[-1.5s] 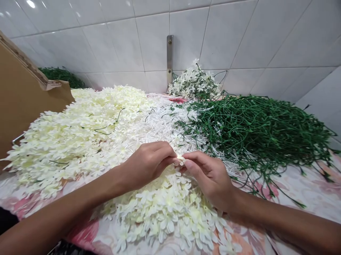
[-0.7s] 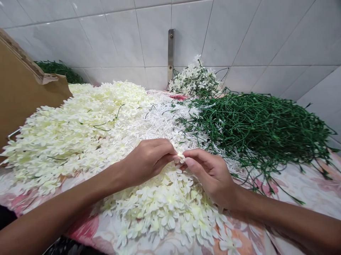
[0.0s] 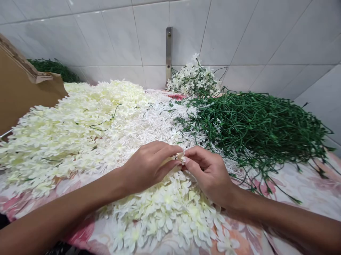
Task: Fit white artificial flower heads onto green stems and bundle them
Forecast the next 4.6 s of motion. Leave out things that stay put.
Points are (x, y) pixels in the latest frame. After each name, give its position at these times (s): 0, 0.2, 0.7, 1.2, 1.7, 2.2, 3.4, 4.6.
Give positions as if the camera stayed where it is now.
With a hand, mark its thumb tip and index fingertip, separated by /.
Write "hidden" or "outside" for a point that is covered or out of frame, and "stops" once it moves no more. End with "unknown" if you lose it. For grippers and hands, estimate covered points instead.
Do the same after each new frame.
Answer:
white artificial flower sprig with green stem: (181, 157) (180, 156) (182, 150) (180, 154) (180, 156) (177, 159) (182, 160) (179, 157)
left hand: (178, 163)/(182, 155) (179, 161)/(184, 161) (167, 146)/(167, 143) (174, 155)/(174, 145) (178, 158)/(175, 150) (173, 160)/(178, 149) (180, 162)/(181, 156) (173, 148)/(169, 154)
right hand: (184, 158)/(181, 162) (183, 158)/(180, 163) (188, 149)/(185, 153) (191, 161)/(196, 168) (177, 163)/(191, 174) (178, 164)/(176, 161) (184, 157)/(187, 168) (184, 158)/(186, 167)

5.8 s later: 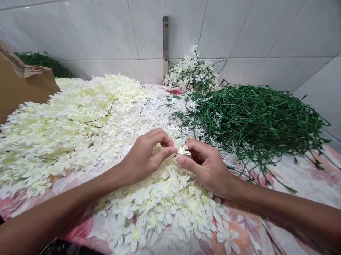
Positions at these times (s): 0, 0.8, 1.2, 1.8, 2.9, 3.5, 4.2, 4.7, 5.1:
left hand: (174, 147)/(171, 152) (175, 152)/(179, 147) (175, 153)/(181, 148) (182, 161)/(183, 152) (180, 154)/(184, 147) (179, 154)/(184, 148) (178, 153)/(183, 148) (177, 154)/(183, 149) (177, 153)/(180, 144)
right hand: (177, 156)/(185, 159) (179, 157)/(183, 162) (180, 158)/(185, 164) (182, 159)/(185, 165) (182, 153)/(177, 158) stops

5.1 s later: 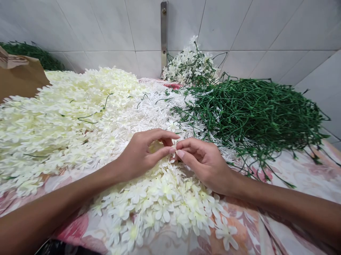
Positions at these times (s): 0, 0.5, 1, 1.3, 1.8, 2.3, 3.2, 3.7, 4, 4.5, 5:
white artificial flower sprig with green stem: (174, 149) (175, 145) (176, 143) (176, 143) (179, 141) (181, 139) (178, 142) (176, 144) stops
left hand: (175, 150)/(179, 140) (171, 146)/(170, 147) (174, 147)/(174, 149) (168, 143)/(168, 146) (157, 137)/(160, 141) (156, 138)/(159, 141) (169, 145)/(171, 138) (171, 144)/(172, 142) stops
right hand: (178, 153)/(174, 156) (179, 150)/(177, 151) (178, 147)/(176, 149) (180, 147)/(179, 148) (181, 143)/(183, 147) (184, 141)/(185, 144) (180, 144)/(180, 148) (181, 148)/(176, 152) stops

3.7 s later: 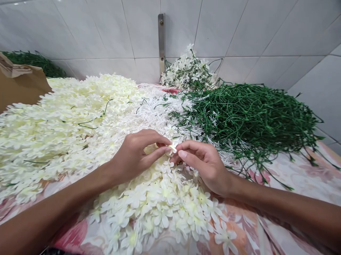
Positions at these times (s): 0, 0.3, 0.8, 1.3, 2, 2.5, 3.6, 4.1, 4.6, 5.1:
white artificial flower sprig with green stem: (174, 148) (174, 148) (174, 149) (174, 149) (175, 150) (173, 149) (179, 145) (181, 144) (180, 144) (175, 150)
left hand: (169, 148)/(170, 147) (171, 150)/(170, 149) (170, 150)/(169, 149) (170, 151)/(170, 149) (173, 156)/(172, 154) (166, 150)/(167, 153) (156, 137)/(154, 143) (154, 135)/(151, 142) (156, 150)/(154, 155) (175, 157)/(172, 151)
right hand: (179, 152)/(174, 156) (179, 153)/(174, 156) (178, 152)/(174, 157) (178, 153)/(175, 158) (177, 153)/(176, 159) (178, 153)/(177, 160) (185, 146)/(186, 154) (188, 146)/(188, 155) (187, 145)/(185, 153) (184, 152)/(177, 160)

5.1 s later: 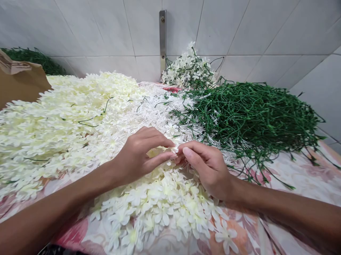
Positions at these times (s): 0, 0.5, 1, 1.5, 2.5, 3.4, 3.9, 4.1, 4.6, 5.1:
right hand: (185, 150)/(178, 159) (180, 152)/(175, 157) (182, 152)/(177, 159) (180, 153)/(176, 159) (182, 152)/(178, 159) (181, 151)/(178, 160) (181, 151)/(177, 160) (181, 152)/(177, 160) stops

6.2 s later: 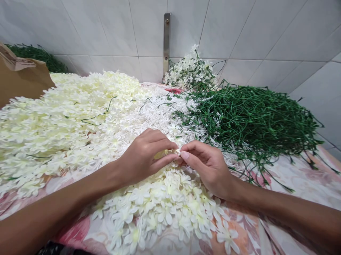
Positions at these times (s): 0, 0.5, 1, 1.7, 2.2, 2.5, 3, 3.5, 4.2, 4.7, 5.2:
left hand: (178, 157)/(177, 150) (178, 156)/(177, 150) (178, 157)/(176, 150) (179, 157)/(177, 151) (178, 157)/(176, 151) (178, 157)/(176, 151) (177, 156)/(176, 153) (178, 157)/(177, 154) (178, 157)/(176, 156) (177, 158)/(175, 157) (176, 157)/(175, 159)

